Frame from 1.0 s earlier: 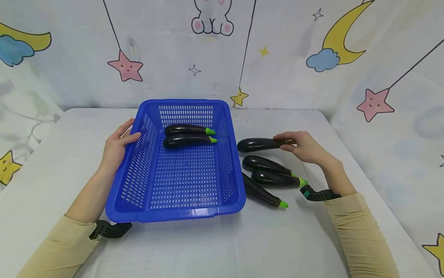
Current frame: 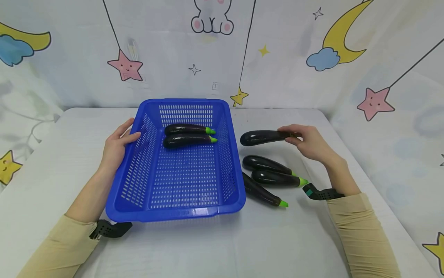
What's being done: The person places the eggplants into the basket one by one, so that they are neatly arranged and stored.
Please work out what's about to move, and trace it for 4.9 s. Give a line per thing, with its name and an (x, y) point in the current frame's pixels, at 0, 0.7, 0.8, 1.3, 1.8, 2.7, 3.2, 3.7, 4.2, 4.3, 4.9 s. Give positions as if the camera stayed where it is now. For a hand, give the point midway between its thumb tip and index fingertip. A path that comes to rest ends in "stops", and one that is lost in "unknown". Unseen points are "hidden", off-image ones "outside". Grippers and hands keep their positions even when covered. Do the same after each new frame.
dark purple eggplant with green stem: (267, 137) (271, 129) (271, 129) (268, 129) (265, 129) (252, 128) (236, 129) (215, 127) (203, 123) (199, 123) (188, 123)
right hand: (284, 136) (288, 129) (288, 129) (286, 129) (283, 129) (270, 130) (255, 127) (233, 123) (221, 117) (219, 117) (201, 117)

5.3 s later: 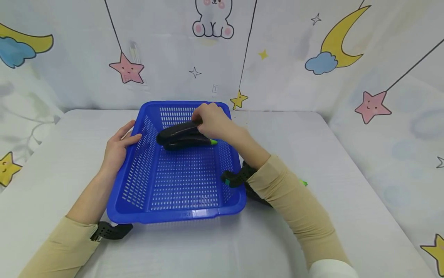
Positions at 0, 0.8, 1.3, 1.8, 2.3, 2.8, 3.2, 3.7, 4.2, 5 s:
dark purple eggplant with green stem: (183, 130) (177, 139) (178, 145) (179, 148) (181, 150) stops
right hand: (196, 124) (189, 134) (191, 139) (194, 146) (197, 150) (196, 151) (195, 149) (196, 147) (193, 146) (190, 137)

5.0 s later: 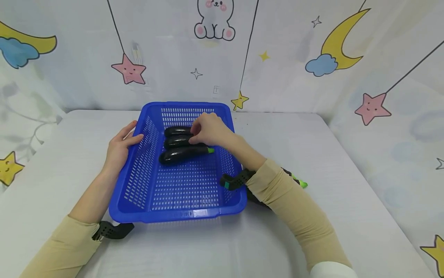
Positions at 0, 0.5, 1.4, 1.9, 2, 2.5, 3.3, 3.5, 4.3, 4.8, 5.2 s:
dark purple eggplant with green stem: (280, 169) (280, 169) (280, 169) (280, 169) (280, 169) (280, 169) (268, 166) (267, 165) (268, 164) (268, 163) (268, 160)
right hand: (191, 138) (202, 134) (245, 140) (256, 154) (258, 156) (265, 160) (266, 164) (265, 164) (265, 163) stops

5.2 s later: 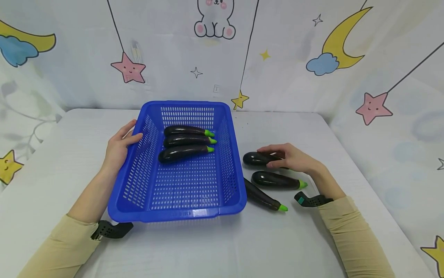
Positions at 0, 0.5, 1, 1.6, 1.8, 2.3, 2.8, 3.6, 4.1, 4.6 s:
dark purple eggplant with green stem: (268, 160) (267, 157) (266, 147) (264, 135) (260, 132) (237, 129) (217, 128) (197, 133) (187, 137) (182, 144)
right hand: (264, 160) (263, 157) (263, 148) (260, 135) (256, 133) (232, 129) (211, 127) (195, 133) (181, 136) (175, 144)

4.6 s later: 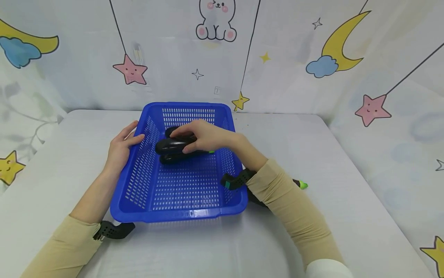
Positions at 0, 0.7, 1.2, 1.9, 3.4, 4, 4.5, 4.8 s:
dark purple eggplant with green stem: (184, 145) (185, 157) (189, 164) stops
right hand: (177, 145) (179, 157) (183, 164) (185, 166) (186, 159) stops

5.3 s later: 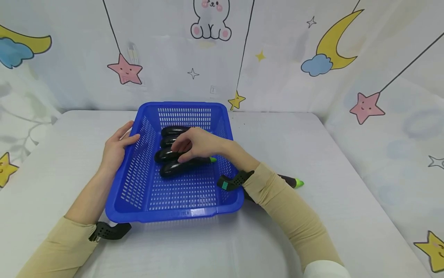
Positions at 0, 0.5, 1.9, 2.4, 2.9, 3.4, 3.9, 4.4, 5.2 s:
dark purple eggplant with green stem: (289, 181) (289, 181) (289, 181) (289, 181) (289, 181) (272, 179) (271, 178) (271, 177) (271, 162)
right hand: (176, 156) (189, 140) (254, 159) (265, 169) (269, 174) (267, 178) (267, 177) (268, 176) (268, 160)

